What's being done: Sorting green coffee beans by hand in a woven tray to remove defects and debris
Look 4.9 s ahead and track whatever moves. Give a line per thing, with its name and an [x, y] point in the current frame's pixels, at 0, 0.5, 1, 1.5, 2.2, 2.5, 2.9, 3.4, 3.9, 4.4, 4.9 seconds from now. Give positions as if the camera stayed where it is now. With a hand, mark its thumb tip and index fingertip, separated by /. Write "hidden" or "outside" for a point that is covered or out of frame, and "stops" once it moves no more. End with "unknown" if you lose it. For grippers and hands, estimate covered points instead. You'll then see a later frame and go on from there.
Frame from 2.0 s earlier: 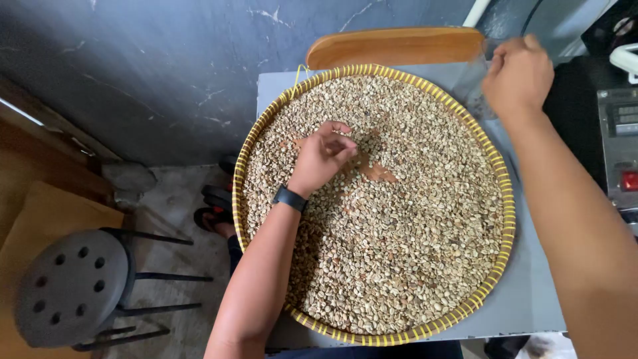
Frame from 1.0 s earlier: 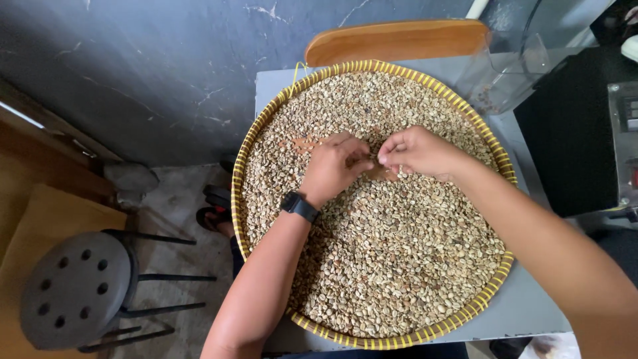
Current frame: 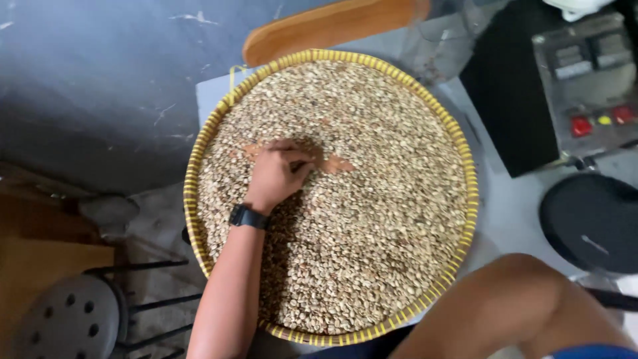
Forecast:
left hand: [314, 166]/[314, 162] [311, 165]/[310, 160] [308, 166]/[306, 162] [316, 158]/[314, 155] [314, 148]/[311, 148] [322, 153]/[309, 146] [297, 149]/[261, 123] [359, 187]/[333, 139] [391, 232]/[398, 197] [368, 210]/[379, 203] [297, 150]/[263, 123]
right hand: [362, 131]/[360, 131] [385, 160]/[385, 159] [351, 190]/[352, 189] [271, 233]/[274, 227] [322, 142]/[316, 141] [353, 117]/[347, 113] [445, 23]/[439, 20] [376, 122]/[371, 114] [378, 123]/[375, 118] stops

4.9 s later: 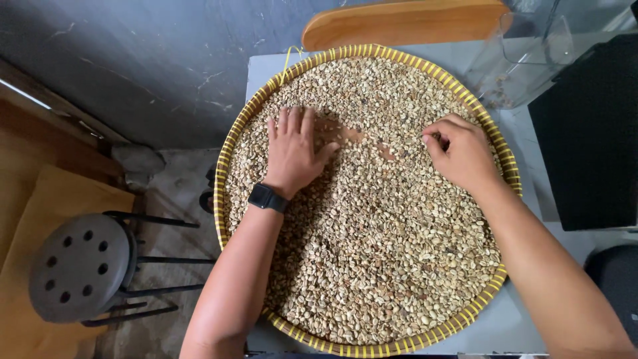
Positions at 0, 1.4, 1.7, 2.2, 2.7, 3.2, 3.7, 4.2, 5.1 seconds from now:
left hand: [340, 144]/[311, 109] [356, 194]/[356, 187] [336, 154]/[344, 137] [354, 162]/[349, 132] [370, 174]/[364, 138] stops
right hand: [428, 137]/[425, 133] [425, 139]/[422, 134] [424, 139]/[422, 135] [421, 144]/[416, 139] [411, 156]/[403, 148] [408, 161]/[405, 156] [407, 161]/[404, 158] [479, 75]/[478, 76] [408, 156]/[405, 151]

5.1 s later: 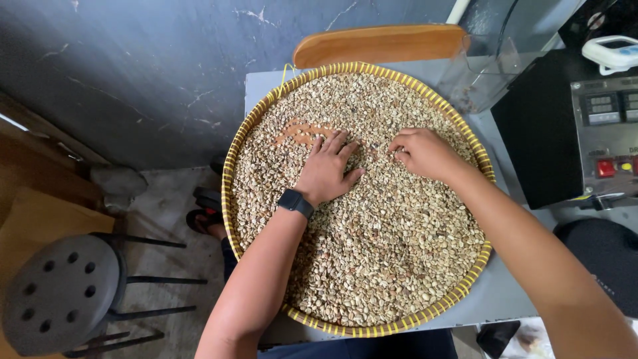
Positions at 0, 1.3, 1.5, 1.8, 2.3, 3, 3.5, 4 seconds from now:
left hand: [365, 174]/[356, 145] [366, 173]/[356, 145] [367, 173]/[357, 145] [366, 173]/[356, 145] [367, 171]/[359, 141] [367, 173]/[358, 144] [345, 149]/[345, 135] [334, 143]/[322, 127]
right hand: [398, 157]/[395, 152] [397, 158]/[396, 159] [397, 156]/[395, 157] [423, 119]/[422, 118] [506, 34]/[501, 32] [400, 192]/[405, 155] [321, 251]/[313, 205] [339, 160]/[334, 137]

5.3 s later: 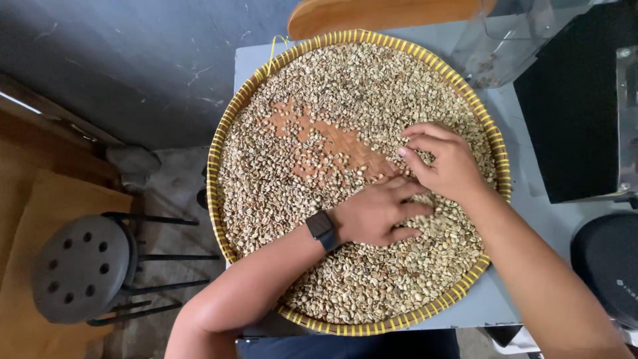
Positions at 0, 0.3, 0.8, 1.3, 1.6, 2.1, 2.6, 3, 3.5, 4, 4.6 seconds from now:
left hand: [420, 235]/[434, 211] [408, 216]/[414, 210] [346, 147]/[336, 99] [325, 124]/[295, 94] [353, 114]/[319, 80] [416, 133]/[409, 92] [419, 197]/[425, 169] [384, 216]/[392, 179] [335, 175]/[318, 135] [305, 160]/[251, 132] [368, 129]/[331, 75]
right hand: [402, 151]/[406, 154] [405, 148]/[407, 154] [404, 148]/[408, 153] [405, 151]/[407, 154] [405, 151]/[407, 155] [406, 142]/[409, 147] [419, 131]/[421, 139] stops

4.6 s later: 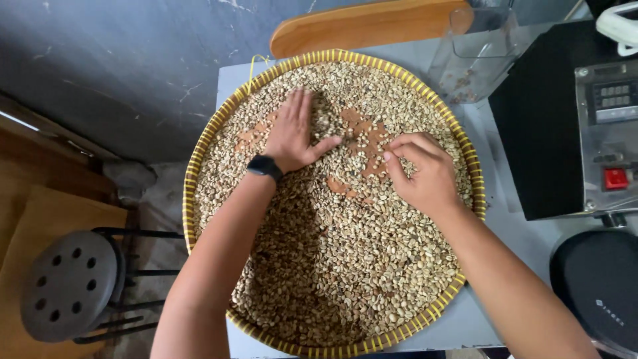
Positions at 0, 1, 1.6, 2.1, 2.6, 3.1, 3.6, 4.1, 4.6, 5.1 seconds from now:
left hand: [344, 146]/[308, 93] [447, 263]/[437, 201] [393, 243]/[409, 213] [353, 174]/[335, 131] [301, 140]/[296, 124] [301, 140]/[296, 135] [281, 123]/[283, 110] [295, 133]/[275, 143] [280, 131]/[282, 126] [284, 131]/[282, 121]
right hand: [388, 151]/[390, 160] [412, 136]/[412, 149] [407, 139]/[404, 152] [401, 144]/[403, 154] [400, 143]/[401, 155] [397, 144]/[399, 156] [390, 149]/[392, 159] [376, 167]/[378, 175] [326, 195]/[322, 187] [324, 187]/[321, 188]

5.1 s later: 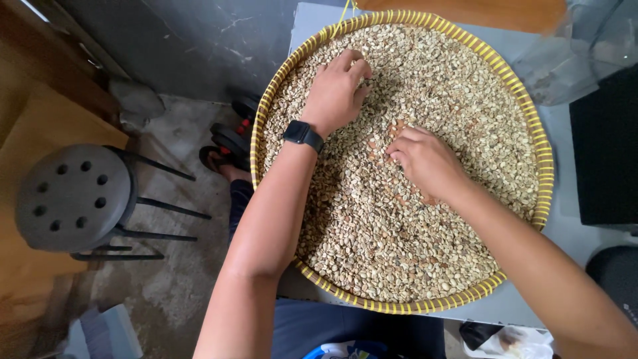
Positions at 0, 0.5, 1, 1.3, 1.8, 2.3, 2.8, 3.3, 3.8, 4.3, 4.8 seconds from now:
left hand: [366, 87]/[369, 76] [368, 89]/[371, 75] [369, 92]/[371, 76] [366, 97]/[367, 80] [366, 98]/[367, 80] [365, 98]/[368, 80] [366, 98]/[367, 79] [371, 94]/[374, 74] [370, 95]/[370, 77] [367, 99]/[366, 84] [367, 100]/[366, 85]
right hand: [392, 154]/[386, 154] [419, 137]/[419, 128] [418, 148]/[415, 140] [389, 158]/[385, 158] [388, 160]/[392, 157] [385, 157]/[389, 160] [429, 126]/[435, 126] outside/[637, 16] [505, 83]/[496, 79] [410, 173]/[397, 173] [405, 169]/[398, 168]

